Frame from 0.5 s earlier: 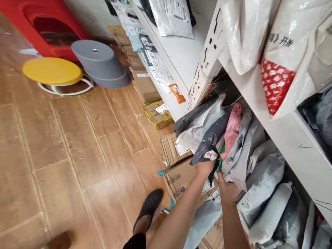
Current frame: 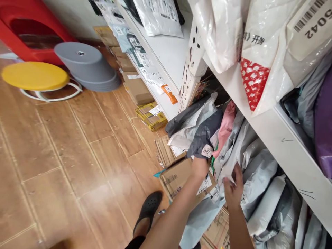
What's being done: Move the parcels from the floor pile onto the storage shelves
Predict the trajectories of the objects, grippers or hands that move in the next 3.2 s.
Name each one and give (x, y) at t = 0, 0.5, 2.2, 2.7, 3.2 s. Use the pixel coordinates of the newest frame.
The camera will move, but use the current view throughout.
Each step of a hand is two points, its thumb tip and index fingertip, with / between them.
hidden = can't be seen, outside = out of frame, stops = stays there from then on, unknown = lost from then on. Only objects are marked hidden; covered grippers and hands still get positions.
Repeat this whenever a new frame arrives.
dark navy mailer bag labeled 7046: (205, 135) (203, 139) (197, 137) (196, 140) (196, 140)
dark gray mailer bag: (184, 116) (184, 116) (185, 118) (196, 108) (196, 108)
off-white mailer bag: (192, 127) (192, 127) (199, 113) hidden hidden
pale blue mailer bag labeled 2005: (228, 145) (228, 145) (224, 148) (221, 133) (221, 133)
white mailer bag labeled 3011: (237, 154) (235, 157) (229, 162) (227, 151) (226, 149)
left hand: (211, 153)/(208, 142) (201, 166)/(193, 172) (186, 130)/(175, 127) (191, 127)/(177, 121) (243, 165)/(234, 150)
right hand: (224, 176)/(231, 163) (228, 177)/(237, 165) (209, 181)/(233, 164) (212, 165)/(230, 152) (226, 204)/(245, 196)

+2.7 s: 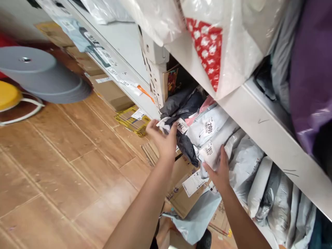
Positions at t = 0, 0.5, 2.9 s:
left hand: (173, 125)/(156, 121) (236, 155)/(225, 141) (246, 176)/(248, 176)
right hand: (204, 161)/(221, 145) (225, 195)/(242, 183) (245, 218)/(247, 211)

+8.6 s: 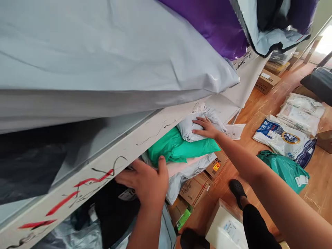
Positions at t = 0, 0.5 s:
left hand: (166, 156)/(144, 148) (201, 158)/(210, 147)
right hand: (190, 133)/(190, 122) (209, 120)/(219, 111)

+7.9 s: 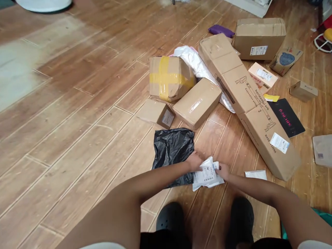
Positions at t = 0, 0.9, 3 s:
small white parcels with labels: (207, 174) (190, 175) (185, 193)
flat black plastic mailer: (173, 154) (173, 154) (160, 160)
left hand: (202, 173)/(205, 166) (193, 176)/(190, 171) (183, 195)/(187, 187)
right hand: (214, 170)/(215, 168) (211, 174)/(213, 172) (183, 152)/(187, 152)

